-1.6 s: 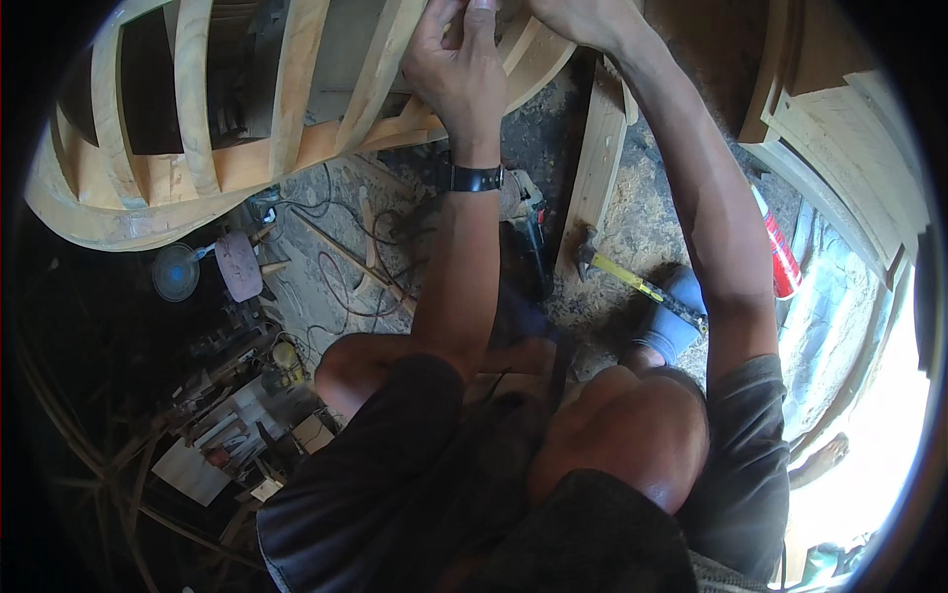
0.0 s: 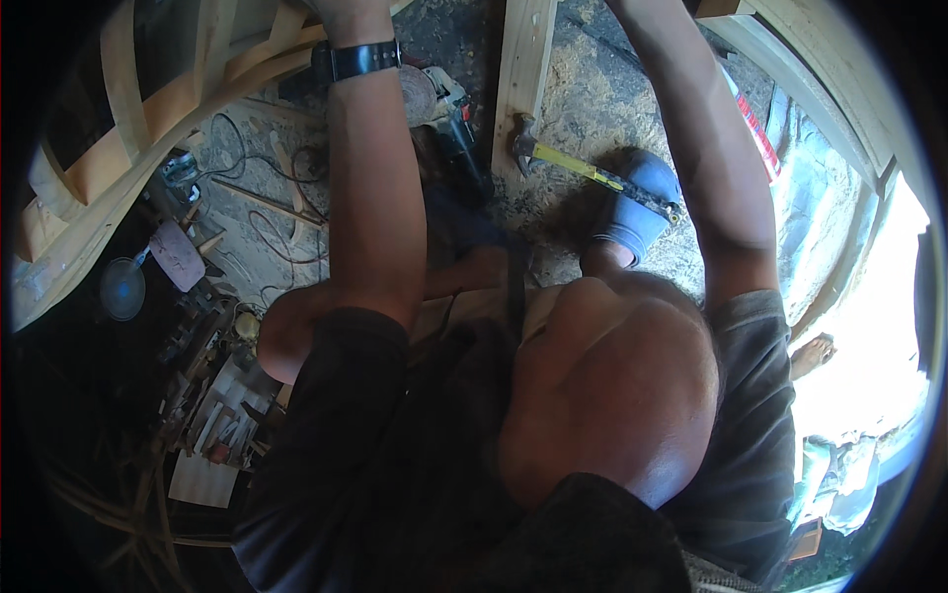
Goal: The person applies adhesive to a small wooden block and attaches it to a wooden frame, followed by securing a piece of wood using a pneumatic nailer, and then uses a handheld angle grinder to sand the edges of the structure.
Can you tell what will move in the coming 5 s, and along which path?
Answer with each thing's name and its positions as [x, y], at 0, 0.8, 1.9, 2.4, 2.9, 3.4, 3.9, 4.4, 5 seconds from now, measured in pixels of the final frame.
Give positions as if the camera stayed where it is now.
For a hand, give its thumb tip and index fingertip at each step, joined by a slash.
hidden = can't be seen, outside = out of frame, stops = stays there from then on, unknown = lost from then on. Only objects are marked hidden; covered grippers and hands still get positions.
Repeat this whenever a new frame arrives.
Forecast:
blue-grey pneumatic nail gun: hidden [267, 124] [323, 72] [305, 199] [263, 190] outside outside outside outside

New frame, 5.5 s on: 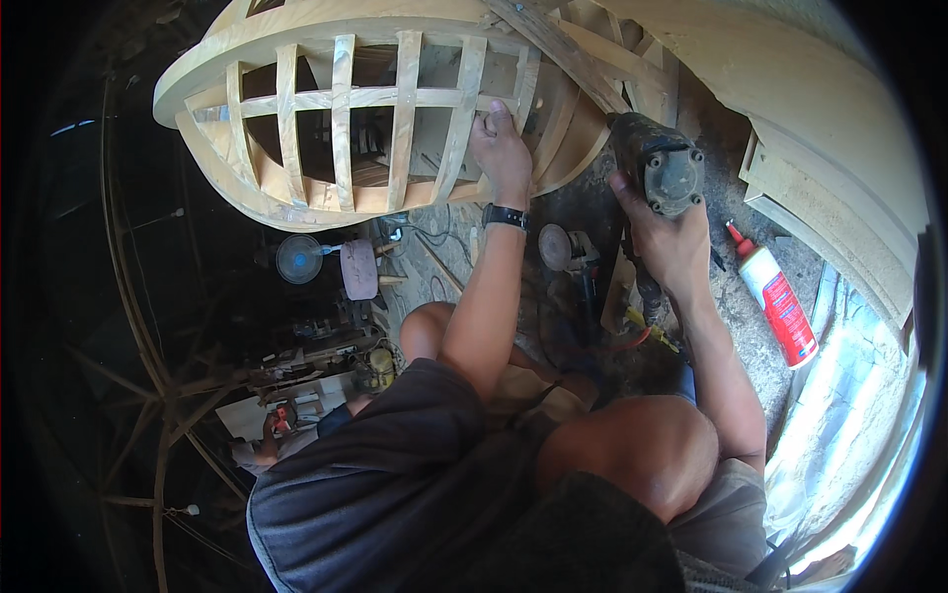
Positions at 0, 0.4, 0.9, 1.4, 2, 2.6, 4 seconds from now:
blue-grey pneumatic nail gun: [655, 170] [654, 171] [655, 177] [620, 159] [579, 140] stops
left hand: [499, 103]/[505, 112] [497, 101]/[504, 98] [440, 133]/[441, 130] [475, 98]/[475, 114] [489, 90]/[488, 83] [503, 102]/[486, 98] [502, 97]/[490, 99]
right hand: [616, 178]/[626, 166] [613, 177]/[626, 166] [613, 179]/[628, 167] [580, 162]/[599, 167] [540, 137]/[565, 141] [541, 144]/[563, 156] [541, 151]/[562, 175]

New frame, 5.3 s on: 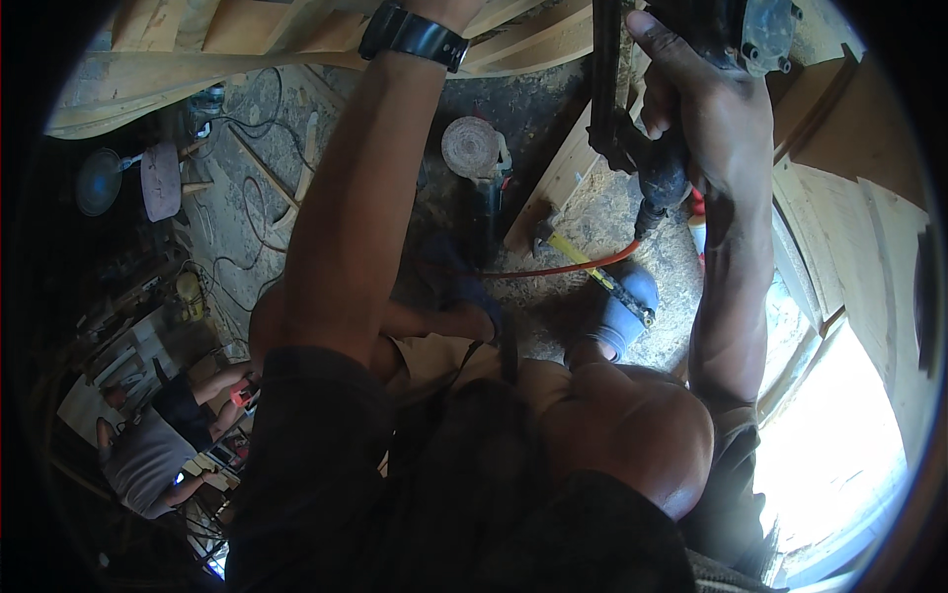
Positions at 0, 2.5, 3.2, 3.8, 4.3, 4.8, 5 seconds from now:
blue-grey pneumatic nail gun: [689, 59] [723, 87] [618, 189] [644, 194] stops
yellow-handled claw hammer: [590, 267] [590, 267] [590, 267] [574, 245] [529, 111] [482, 66] [490, 49]
right hand: [639, 15]/[646, 13] [673, 35]/[674, 69] [592, 208]/[627, 161] [570, 261]/[571, 246] [516, 101]/[520, 72] [457, 47]/[475, 34] [453, 35]/[475, 28]

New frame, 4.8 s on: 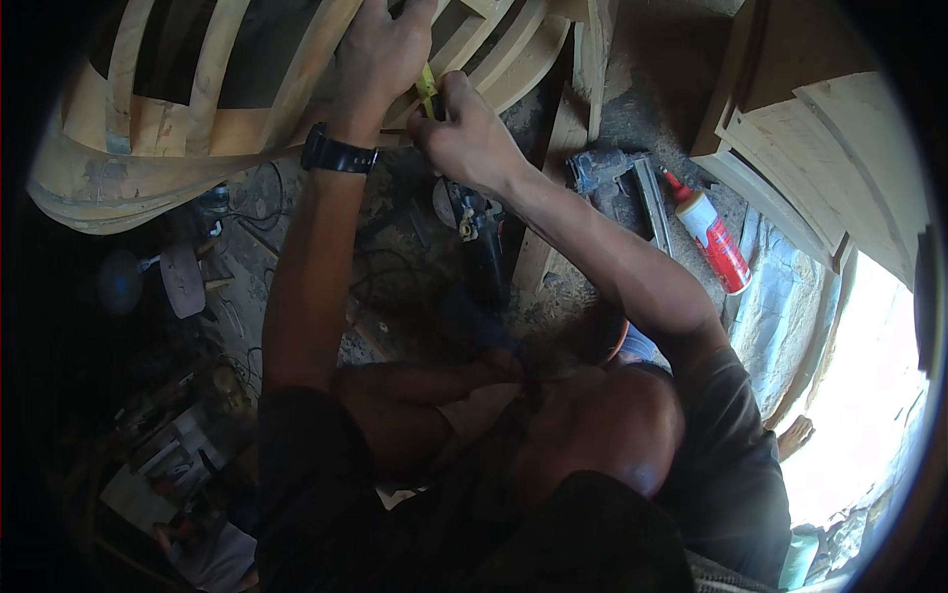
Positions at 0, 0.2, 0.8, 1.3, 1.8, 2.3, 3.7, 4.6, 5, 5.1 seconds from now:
yellow-handled claw hammer: [437, 126] [442, 108] [439, 123] [454, 111] [519, 70] [535, 64] [542, 264] [512, 71] [510, 71] [502, 92]
left hand: outside outside outside outside outside outside/[404, 28] outside/[423, 14] outside outside/[401, 15] outside/[406, 16]
right hand: [418, 114]/[432, 98] [413, 104]/[430, 92] [432, 141]/[449, 118] [463, 133]/[473, 115] [491, 81]/[499, 85] [482, 72]/[486, 75] [540, 281]/[531, 256] [474, 88]/[486, 75] [478, 108]/[490, 91] [474, 131]/[485, 109]

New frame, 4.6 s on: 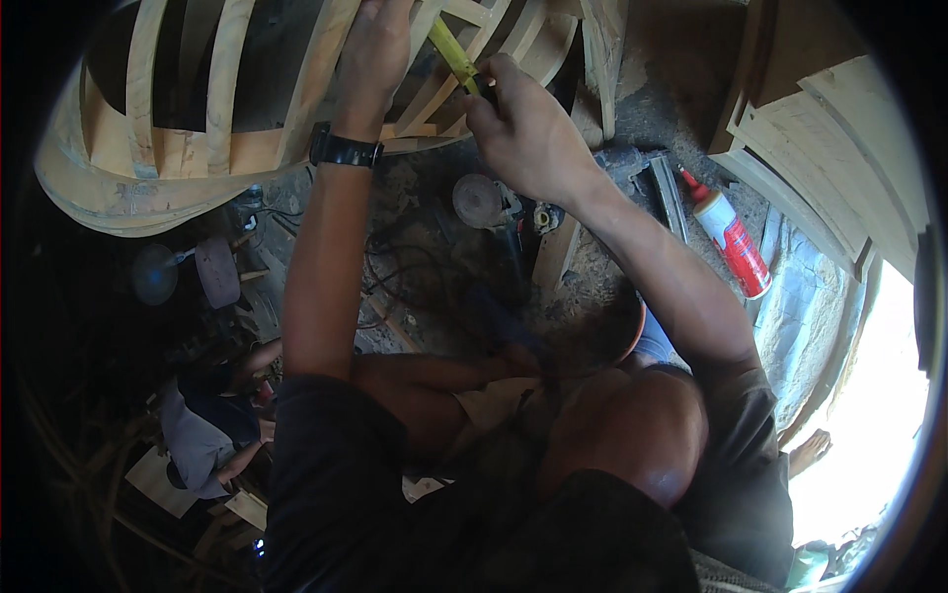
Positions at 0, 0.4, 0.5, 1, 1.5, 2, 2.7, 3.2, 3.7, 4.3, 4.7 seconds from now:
blue-grey pneumatic nail gun: [637, 181] [637, 181] [637, 181] [637, 181] [618, 193] [601, 67] [549, 49] [520, 60] [519, 77] [482, 98] [459, 114]
yellow-handled claw hammer: [477, 92] [477, 92] [472, 114] [548, 297] [572, 283] stops
left hand: outside outside/[398, 30] outside/[401, 32] outside outside outside outside outside outside outside outside
right hand: [470, 98]/[484, 83] [477, 117]/[490, 98] [475, 139]/[487, 115] [568, 320]/[562, 291] [622, 227]/[642, 195] [610, 84]/[648, 139] [466, 2]/[523, 21] [469, 4]/[543, 45] outside/[549, 51] [457, 5]/[530, 56] [464, 17]/[543, 78]

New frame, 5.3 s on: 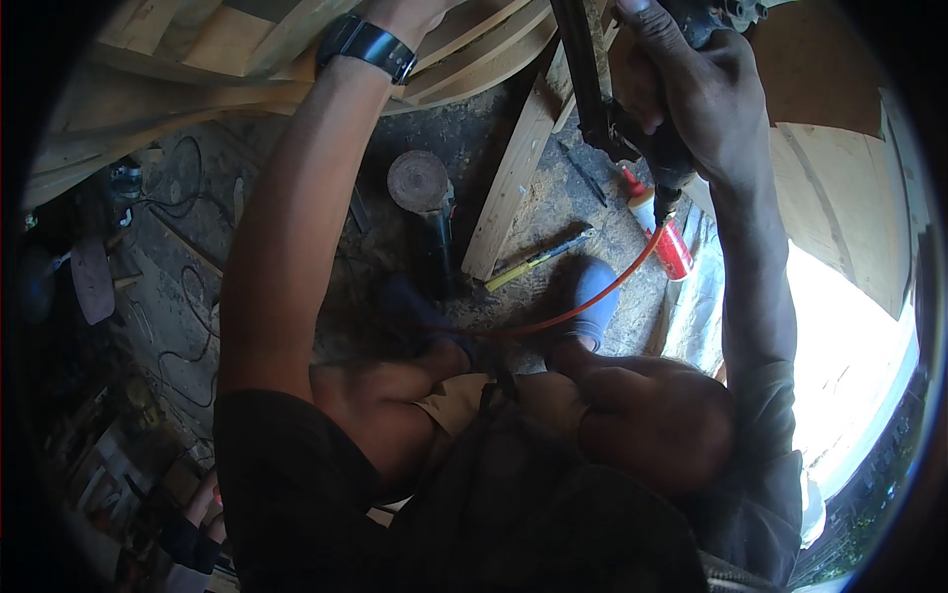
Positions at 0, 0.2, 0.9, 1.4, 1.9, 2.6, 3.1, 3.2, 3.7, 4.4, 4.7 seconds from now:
blue-grey pneumatic nail gun: [649, 68] [646, 69] [579, 195] [563, 234] stops
left hand: outside outside outside [440, 39]/outside [458, 34]/outside [437, 38]/outside [431, 39]/outside [437, 37]/outside [437, 41]/[405, 3] [413, 50]/[390, 24] [438, 45]/[401, 9]
right hand: outside/[647, 73] outside/[645, 58] [591, 231]/[597, 183] [536, 172]/[554, 125] [520, 29]/[524, 11] [551, 175]/[535, 155] [530, 179]/[531, 161] [529, 181]/[530, 162] [592, 97]/[590, 92] [581, 57]/[578, 54] outside

